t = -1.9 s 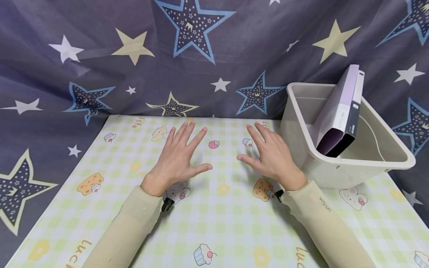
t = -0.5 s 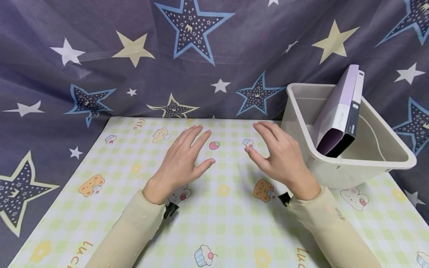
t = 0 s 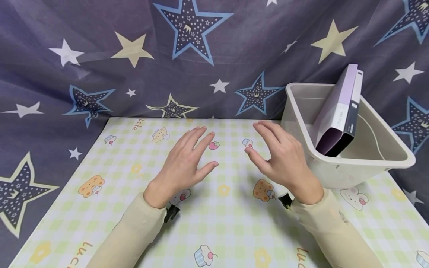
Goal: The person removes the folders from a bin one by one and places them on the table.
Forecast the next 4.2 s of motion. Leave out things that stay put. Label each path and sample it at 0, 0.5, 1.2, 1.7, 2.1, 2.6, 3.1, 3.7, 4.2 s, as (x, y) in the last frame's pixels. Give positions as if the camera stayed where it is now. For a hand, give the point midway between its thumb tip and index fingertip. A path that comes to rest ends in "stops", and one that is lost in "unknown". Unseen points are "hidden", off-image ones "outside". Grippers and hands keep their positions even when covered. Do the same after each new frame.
left hand: (210, 149) (214, 151) (219, 153) (228, 150) (237, 150) (251, 150) (263, 151) (271, 151) (277, 151)
right hand: (246, 137) (249, 137) (255, 135) (264, 129) (269, 129) (283, 129) (298, 127) (310, 127) (329, 126)

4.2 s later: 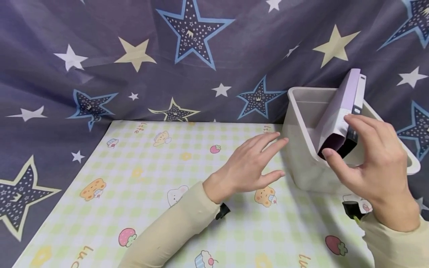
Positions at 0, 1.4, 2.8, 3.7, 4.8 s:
left hand: (279, 156) (298, 148) (323, 143) (332, 137) (343, 134)
right hand: (331, 133) (378, 132) (379, 142) (386, 148) (388, 150)

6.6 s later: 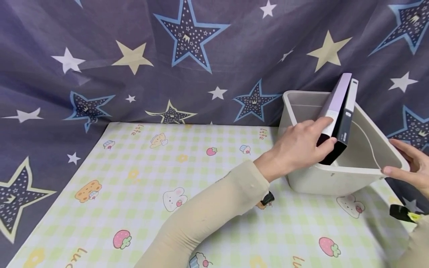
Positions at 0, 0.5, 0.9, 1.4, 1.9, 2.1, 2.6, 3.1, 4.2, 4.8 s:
purple folder: (334, 109) (335, 109) (336, 109) (339, 107) (338, 102) (336, 99) (333, 100) (333, 98) (332, 99) (330, 95)
left hand: (324, 132) (324, 133) (320, 136) (320, 132) (320, 127) (320, 125) (330, 120) (327, 121) (324, 121) (323, 115)

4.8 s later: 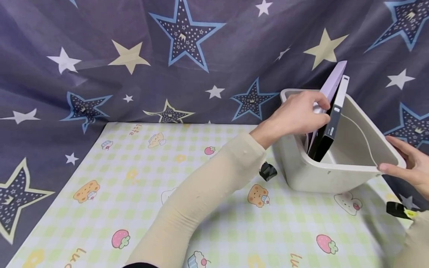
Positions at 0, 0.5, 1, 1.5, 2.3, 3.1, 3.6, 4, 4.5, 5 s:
purple folder: (326, 92) (323, 102) (310, 104) (309, 105) (308, 105) (305, 103) (305, 104) (304, 102) (302, 100) (299, 98)
left hand: (320, 112) (310, 102) (287, 105) (289, 104) (289, 99) (281, 94) (283, 88) (282, 90) (280, 86) (275, 86)

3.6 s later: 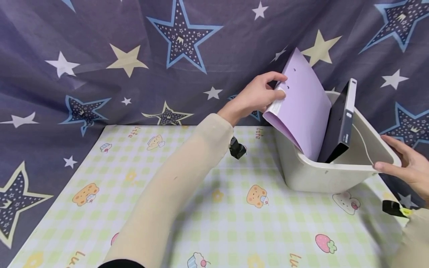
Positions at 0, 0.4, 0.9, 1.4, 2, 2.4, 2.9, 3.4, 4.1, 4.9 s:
purple folder: (301, 104) (300, 103) (297, 100) (295, 98) (289, 97) (285, 96) (279, 96) (273, 98) (263, 102) (253, 110)
left hand: (279, 89) (279, 91) (276, 87) (272, 87) (262, 87) (256, 87) (246, 89) (235, 94) (222, 103) (209, 114)

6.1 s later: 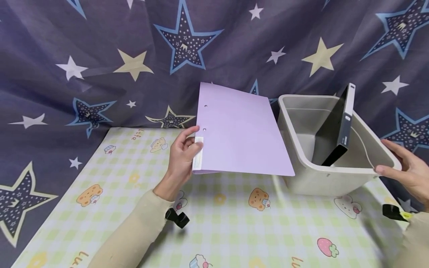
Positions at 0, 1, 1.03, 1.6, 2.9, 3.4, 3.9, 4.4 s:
purple folder: (239, 132) (239, 145) (239, 145) (240, 150) (244, 158) (242, 160) (242, 162) (242, 164)
left hand: (196, 136) (201, 147) (201, 148) (204, 152) (210, 159) (210, 162) (210, 166) (209, 168)

